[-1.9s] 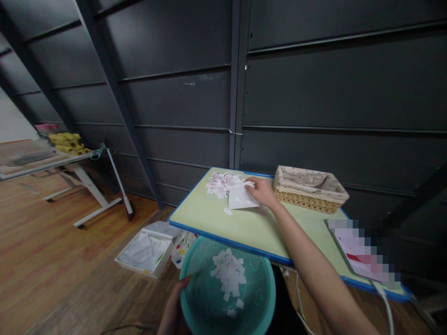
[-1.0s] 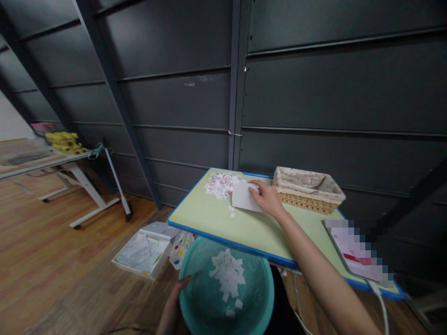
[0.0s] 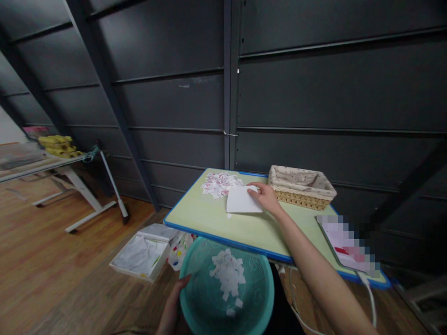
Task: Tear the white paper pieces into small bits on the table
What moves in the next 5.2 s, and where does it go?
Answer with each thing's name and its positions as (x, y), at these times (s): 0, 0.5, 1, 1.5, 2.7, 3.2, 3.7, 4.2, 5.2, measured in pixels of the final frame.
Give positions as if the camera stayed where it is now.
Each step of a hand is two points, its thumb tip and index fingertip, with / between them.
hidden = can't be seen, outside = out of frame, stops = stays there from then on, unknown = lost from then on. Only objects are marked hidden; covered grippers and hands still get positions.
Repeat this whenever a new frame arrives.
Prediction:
white plastic scraper: (242, 200) (244, 202) (243, 205) (246, 203) (249, 200) (251, 200) (246, 199) (249, 202) (260, 217)
teal plastic basin: (226, 287) (227, 287) (228, 287) (228, 287) (228, 286) (227, 286) (228, 286) (231, 287) (235, 290)
left hand: (191, 274)/(198, 271) (192, 275)/(199, 269) (192, 274)/(199, 272) (194, 275)/(199, 271) (195, 275)/(198, 272) (192, 275)/(198, 273) (195, 276)/(196, 272) (201, 279)/(199, 275) (203, 278)/(210, 272)
right hand: (250, 190)/(247, 188) (250, 192)/(247, 190) (249, 194)/(245, 192) (251, 193)/(248, 191) (256, 190)/(252, 187) (258, 189)/(254, 187) (253, 194)/(248, 189) (258, 199)/(252, 194) (272, 216)/(268, 210)

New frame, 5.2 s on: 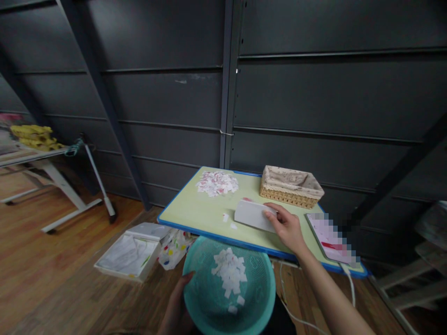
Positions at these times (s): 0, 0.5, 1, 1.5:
white plastic scraper: (254, 215) (245, 239) (238, 217) (245, 237)
right hand: (266, 214)/(262, 208) (265, 251)/(257, 242) (251, 225)/(246, 221) (260, 245)/(254, 242)

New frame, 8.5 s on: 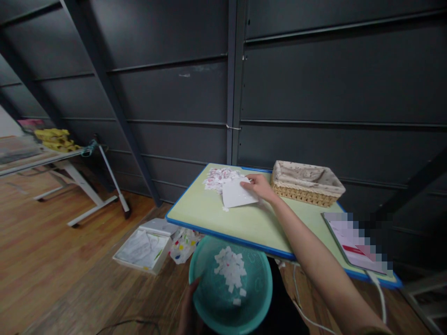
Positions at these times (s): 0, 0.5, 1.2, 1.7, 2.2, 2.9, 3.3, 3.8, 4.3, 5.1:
white plastic scraper: (238, 194) (233, 211) (242, 188) (244, 189) (245, 185) (242, 188) (246, 191) (240, 194) (233, 207) (232, 209)
left hand: (197, 276)/(204, 268) (195, 267)/(200, 260) (193, 268)/(200, 259) (193, 269)/(201, 265) (195, 269)/(199, 259) (193, 269)/(198, 269) (193, 270)/(197, 270) (195, 270)/(200, 267) (195, 269)/(202, 267) (194, 267)/(200, 262)
right hand: (242, 183)/(242, 186) (236, 198)/(236, 197) (247, 179)/(245, 180) (248, 179)/(247, 180) (249, 177)/(247, 176) (246, 180)/(245, 181) (249, 181)/(249, 182) (244, 184)/(244, 186) (235, 197)/(237, 197) (234, 198)/(233, 198)

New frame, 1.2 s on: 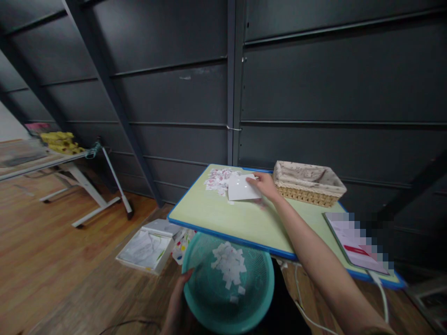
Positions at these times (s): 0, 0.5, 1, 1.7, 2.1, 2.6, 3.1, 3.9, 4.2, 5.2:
white plastic scraper: (243, 188) (245, 189) (245, 185) (242, 189) (247, 191) (241, 194) (234, 207) (233, 209) (241, 178) (238, 188)
left hand: (195, 268)/(201, 259) (194, 268)/(203, 265) (196, 269)/(200, 259) (195, 268)/(200, 269) (195, 269)/(199, 270) (196, 269)/(201, 266) (196, 268)/(203, 266) (196, 267)/(201, 262) (194, 268)/(196, 267) (194, 267)/(199, 263)
right hand: (248, 180)/(246, 180) (249, 180)/(247, 180) (250, 177)/(247, 176) (246, 180)/(246, 182) (250, 181)/(250, 182) (245, 184)/(245, 186) (236, 197)/(237, 198) (234, 199)/(234, 198) (246, 174)/(247, 177) (243, 180)/(242, 181)

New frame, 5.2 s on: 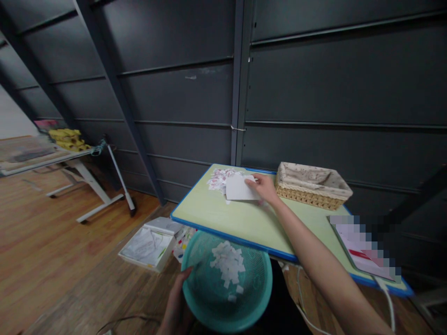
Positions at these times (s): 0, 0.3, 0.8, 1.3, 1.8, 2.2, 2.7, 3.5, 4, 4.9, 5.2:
white plastic scraper: (241, 188) (243, 189) (247, 190) (247, 193) (235, 211) (241, 188) (246, 191) (242, 194) (236, 209) (243, 185) (244, 187)
left hand: (196, 266)/(201, 262) (195, 266)/(200, 258) (196, 267)/(196, 262) (197, 266)/(193, 267) (197, 268)/(200, 268) (196, 268)/(198, 269) (196, 268)/(199, 259) (195, 267)/(201, 259) (196, 268)/(200, 268) (201, 277)/(207, 274) (197, 274)/(202, 267)
right hand: (246, 181)/(245, 181) (248, 180)/(246, 181) (250, 181)/(249, 184) (250, 183)/(251, 186) (237, 199)/(238, 200) (247, 180)/(247, 182) (251, 181)/(252, 184) (247, 185)/(247, 186) (238, 198)/(240, 199) (250, 179)/(248, 180) (249, 180)/(248, 181)

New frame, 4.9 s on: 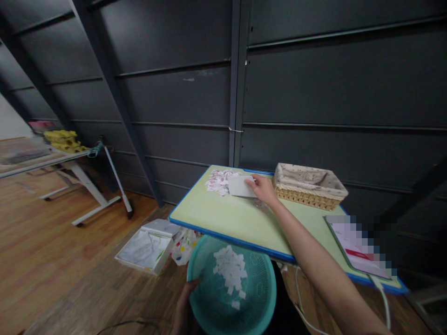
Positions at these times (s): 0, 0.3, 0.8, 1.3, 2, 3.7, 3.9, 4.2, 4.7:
white plastic scraper: (242, 186) (242, 188) (235, 187) (235, 187) (239, 191) (245, 192) (244, 195) (242, 196) (245, 193)
left hand: (199, 279)/(205, 276) (195, 277)/(200, 269) (194, 275)/(199, 273) (196, 275)/(202, 270) (196, 277)/(202, 272) (198, 277)/(207, 272) (197, 278)/(204, 268) (195, 275)/(198, 271) (196, 274)/(198, 273)

